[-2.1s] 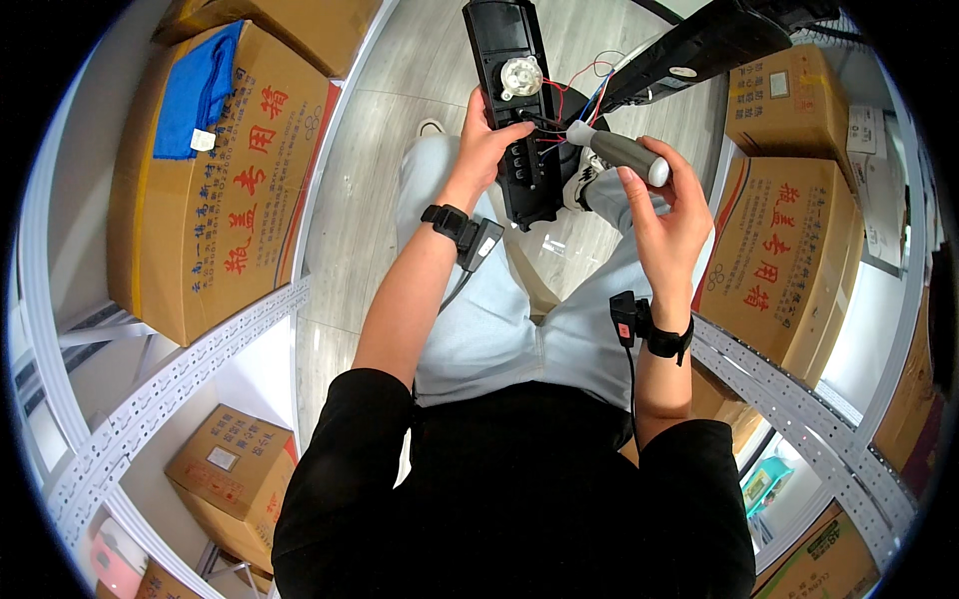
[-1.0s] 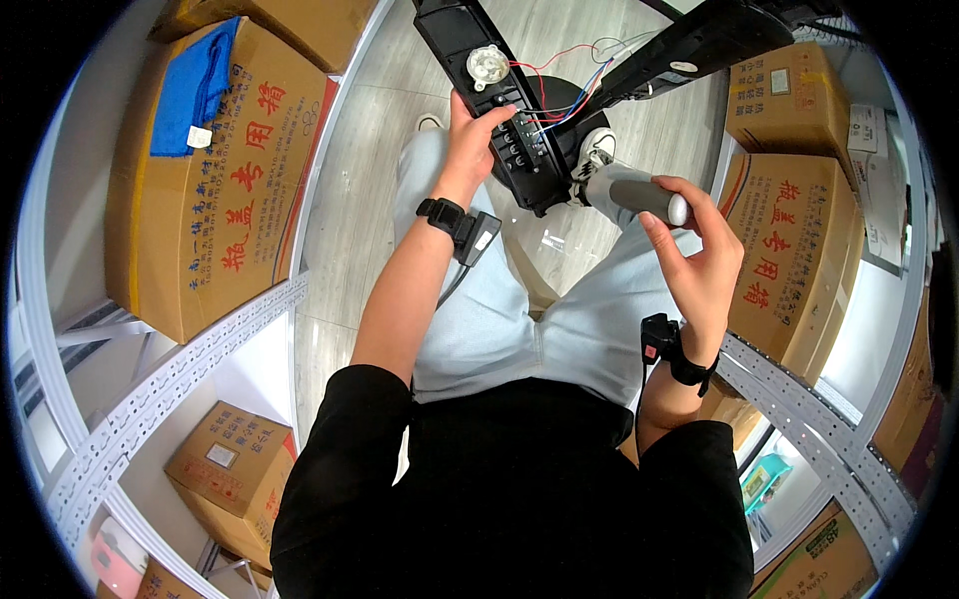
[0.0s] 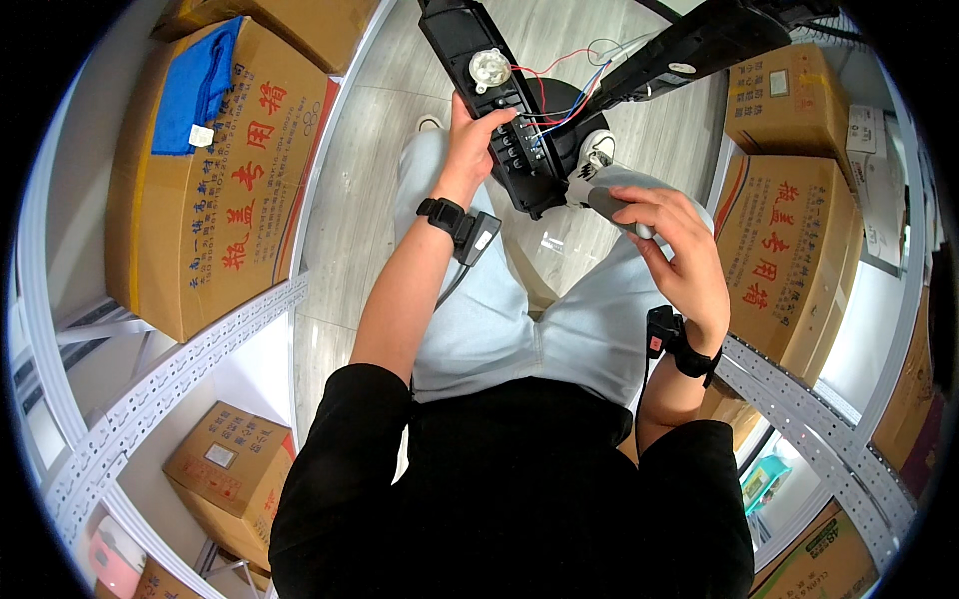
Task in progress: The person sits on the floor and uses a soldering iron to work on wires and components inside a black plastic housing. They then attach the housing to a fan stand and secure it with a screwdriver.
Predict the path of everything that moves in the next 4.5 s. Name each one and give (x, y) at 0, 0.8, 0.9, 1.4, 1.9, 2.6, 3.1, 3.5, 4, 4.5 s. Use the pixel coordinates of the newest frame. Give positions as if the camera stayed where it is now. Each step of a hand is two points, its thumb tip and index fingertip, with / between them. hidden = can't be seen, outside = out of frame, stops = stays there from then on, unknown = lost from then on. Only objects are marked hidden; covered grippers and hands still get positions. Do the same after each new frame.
black plastic fan control housing cover: (498, 105) (499, 104) (501, 104) (500, 104) (503, 102) (496, 6) (559, 20) (546, 16) (564, 8) (564, 2)
gray-handled screwdriver: (605, 202) (606, 197) (606, 197) (603, 198) (640, 149) (751, 152) (689, 110) (638, 40) (644, 58) (652, 66)
left hand: (512, 111)/(488, 84) (516, 113)/(491, 82) (517, 114)/(493, 83) (515, 113)/(491, 81) (519, 113)/(496, 80) (528, 56)/(506, 34) (583, 53)/(577, 35) (585, 50)/(579, 28) (604, 42)/(598, 23) (608, 38)/(601, 19)
right hand: (643, 238)/(626, 214) (640, 228)/(629, 196) (639, 231)/(629, 196) (639, 229)/(628, 196) (670, 184)/(689, 153) (792, 146)/(778, 130) (698, 59)/(678, 53) (621, 40)/(611, 30) (652, 57)/(638, 57) (652, 68)/(643, 63)

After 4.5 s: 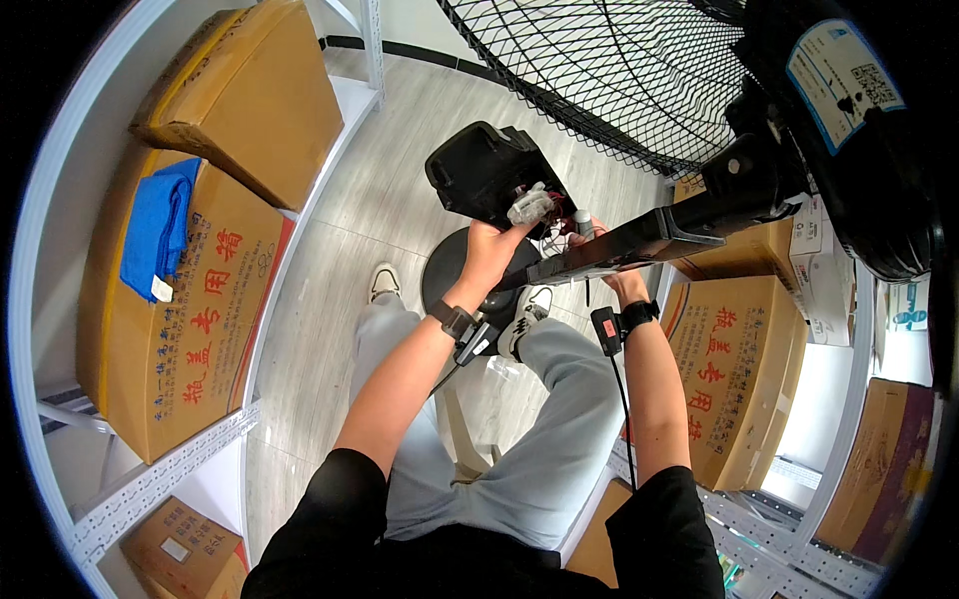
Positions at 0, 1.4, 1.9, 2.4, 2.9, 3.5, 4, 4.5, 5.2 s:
black plastic fan control housing cover: (494, 180) (619, 211) (598, 218) stops
gray-handled screwdriver: (584, 228) (614, 283) (589, 284) (604, 283) (599, 289) (608, 290) (621, 289) (649, 280) (648, 280)
left hand: (535, 220)/(530, 197) (575, 238)/(587, 210) (544, 246)/(557, 203) (537, 258)/(550, 235) stops
right hand: (584, 230)/(576, 224) (652, 228)/(635, 235) (646, 232)/(634, 217) (658, 236)/(638, 222) (609, 260)/(600, 255) (621, 260)/(607, 256) (632, 251)/(620, 258) (676, 261)/(655, 246) (675, 262)/(655, 253)

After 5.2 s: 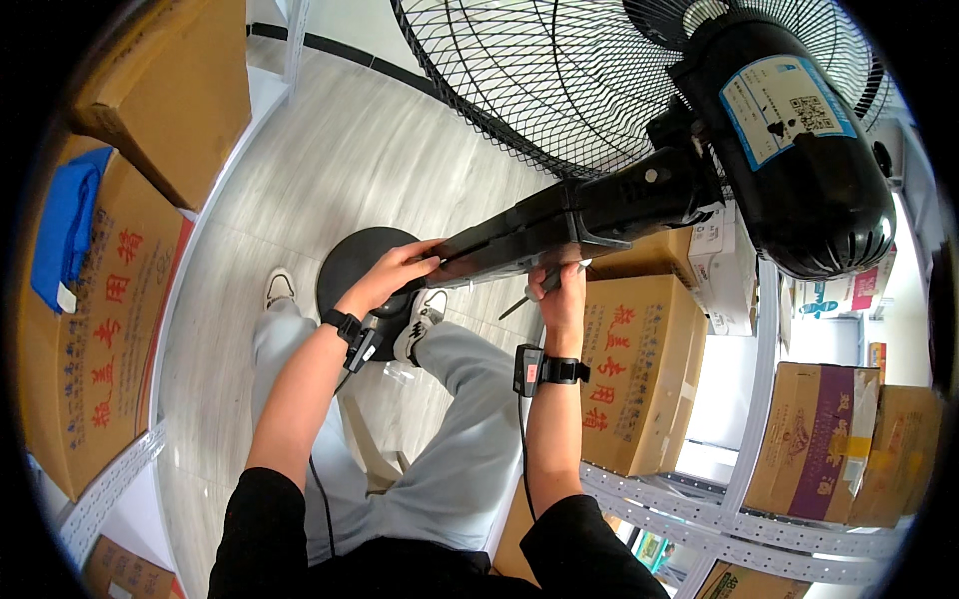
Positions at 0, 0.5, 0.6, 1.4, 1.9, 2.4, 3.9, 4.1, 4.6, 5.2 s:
black plastic fan control housing cover: (506, 222) (506, 221) (506, 222) (504, 230) (505, 232) (510, 233) (514, 227) (518, 220) (519, 215) (487, 199)
gray-handled screwdriver: (548, 282) (548, 280) (548, 281) (554, 283) (555, 281) (554, 281) (570, 282) (565, 273) (573, 275) (522, 276)
left hand: (438, 260)/(447, 245) (436, 263)/(446, 248) (438, 262)/(447, 247) (425, 241)/(453, 246) (456, 294)/(446, 239) (454, 288)/(446, 245) (503, 284)/(491, 222) (520, 278)/(503, 206) (529, 277)/(517, 209) (505, 263)/(484, 221)
right hand: (577, 264)/(555, 255) (574, 263)/(556, 250) (573, 265)/(555, 253) (578, 266)/(561, 250) (586, 262)/(567, 247) (586, 264)/(558, 254) (579, 268)/(571, 250) (580, 255)/(571, 241) (586, 254)/(572, 244) (504, 264)/(501, 258)

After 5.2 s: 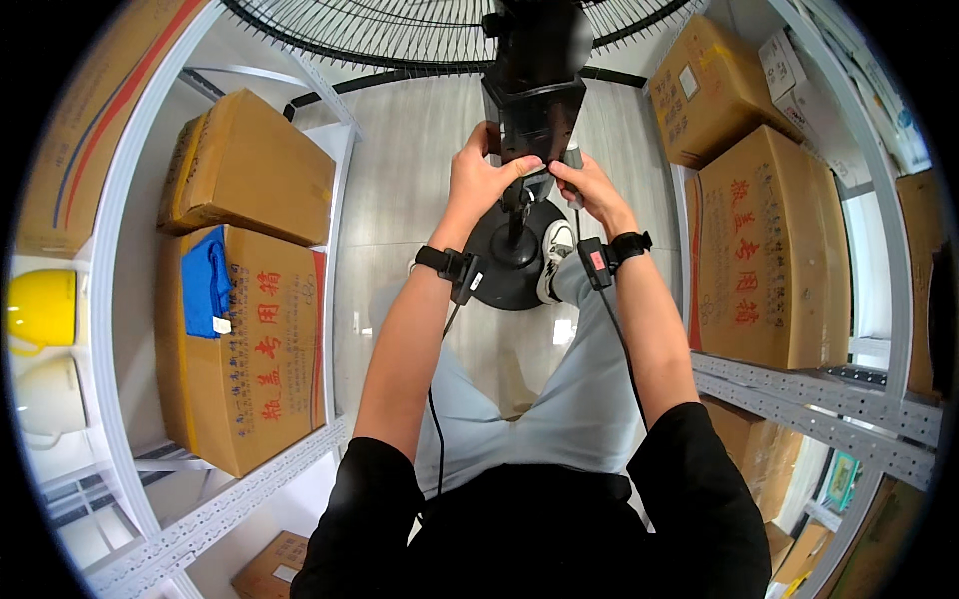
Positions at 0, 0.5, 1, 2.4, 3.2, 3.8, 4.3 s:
black plastic fan control housing cover: (499, 120) (474, 136) (500, 129) (480, 140) (517, 119) (492, 123) (481, 125)
gray-handled screwdriver: (574, 169) (567, 173) (547, 190) (540, 202) (563, 155) (564, 142) (569, 146)
left hand: (535, 160)/(506, 138) (515, 187)/(495, 152) (501, 192)/(495, 175) (484, 197)/(465, 177) (504, 189)/(485, 157) (514, 174)/(489, 151) (517, 174)/(492, 153)
right hand: (547, 164)/(550, 163) (538, 171)/(536, 155) (521, 192)/(526, 162) (522, 206)/(518, 188) (531, 153)/(533, 131) (536, 135)/(529, 118) (549, 129)/(545, 131)

